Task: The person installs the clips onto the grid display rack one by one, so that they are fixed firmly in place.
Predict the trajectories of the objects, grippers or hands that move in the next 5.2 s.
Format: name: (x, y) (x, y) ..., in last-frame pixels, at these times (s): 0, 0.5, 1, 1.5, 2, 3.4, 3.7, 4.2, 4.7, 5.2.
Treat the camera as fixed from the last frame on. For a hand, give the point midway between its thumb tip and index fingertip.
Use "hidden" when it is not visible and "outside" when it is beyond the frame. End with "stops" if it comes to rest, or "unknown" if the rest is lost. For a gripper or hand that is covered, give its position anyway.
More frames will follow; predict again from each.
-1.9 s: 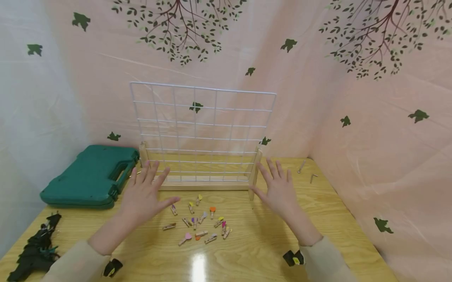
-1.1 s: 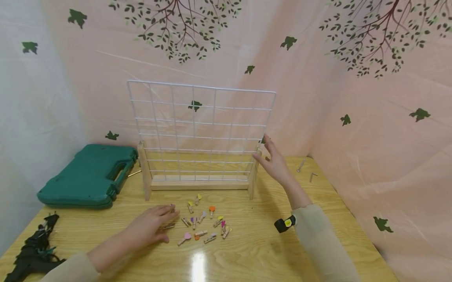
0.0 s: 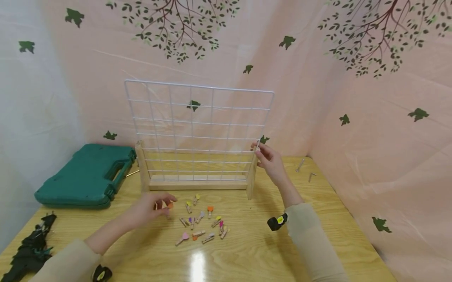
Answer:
orange heart wooden clip: (168, 207) (155, 177) (130, 140) (135, 137) stops
purple heart wooden clip: (167, 211) (167, 211) (167, 211) (167, 211) (167, 211) (162, 195) (154, 167) (125, 129) (130, 122) (131, 120)
left hand: (174, 207) (154, 174) (124, 137) (129, 135) (140, 147) (166, 198) (155, 167) (121, 127) (124, 119) (125, 119)

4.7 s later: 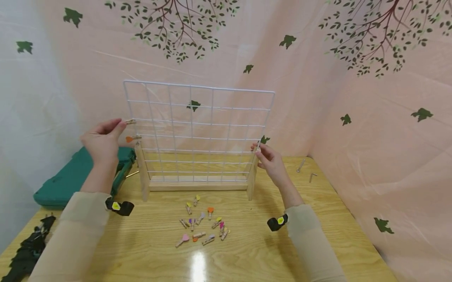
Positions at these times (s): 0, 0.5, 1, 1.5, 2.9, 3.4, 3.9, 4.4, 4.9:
yellow heart wooden clip: (184, 223) (184, 223) (184, 223) (184, 222) (156, 153) (123, 117) (125, 102) stops
left hand: (123, 120) (124, 120) (178, 183) (189, 221) (155, 155) (116, 113) (115, 97) (119, 98) (165, 162)

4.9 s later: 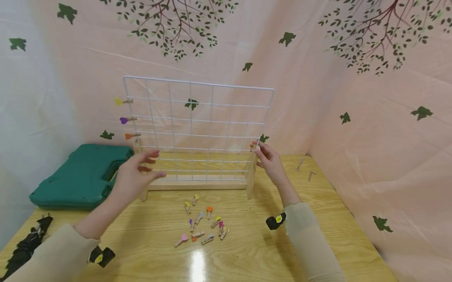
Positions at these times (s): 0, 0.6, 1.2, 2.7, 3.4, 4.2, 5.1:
pink heart wooden clip: (182, 240) (184, 238) (181, 219) (121, 83) stops
left hand: (164, 162) (190, 236) (185, 221) (113, 77) (133, 113) (191, 202) (186, 201)

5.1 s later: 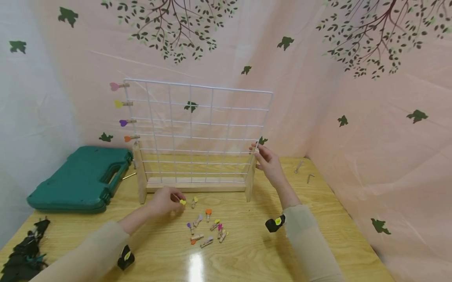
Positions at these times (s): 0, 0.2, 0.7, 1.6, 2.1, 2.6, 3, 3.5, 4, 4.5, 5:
yellow heart wooden clip: (183, 204) (178, 194) (156, 125) (141, 78) (139, 74) stops
yellow heart wooden clip: (194, 202) (194, 202) (194, 202) (194, 202) (194, 202) (194, 202) (194, 202) (194, 201) (193, 194) (179, 154) (160, 80)
left hand: (185, 203) (182, 191) (157, 116) (141, 66) (161, 97) (193, 179) (198, 198) (197, 203) (196, 194) (182, 148) (158, 69)

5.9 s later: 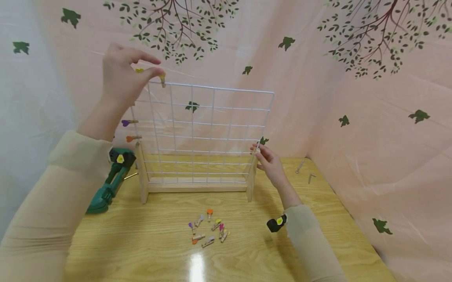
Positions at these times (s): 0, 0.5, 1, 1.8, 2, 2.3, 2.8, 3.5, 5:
purple heart wooden clip: (191, 227) (191, 227) (191, 227) (194, 218) (192, 209) (189, 186) (180, 125) (183, 76) (186, 79)
left hand: (162, 66) (186, 136) (197, 216) (195, 217) (194, 209) (191, 188) (180, 122) (185, 61) (208, 178)

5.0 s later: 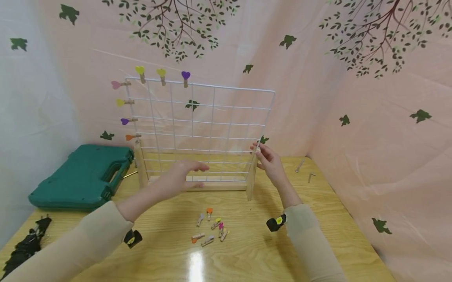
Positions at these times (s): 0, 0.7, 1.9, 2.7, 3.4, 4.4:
pale grey heart wooden clip: (200, 219) (201, 218) (204, 143) (206, 75) (205, 83) (205, 81)
left hand: (208, 177) (206, 217) (209, 140) (209, 66) (209, 75) (150, 142)

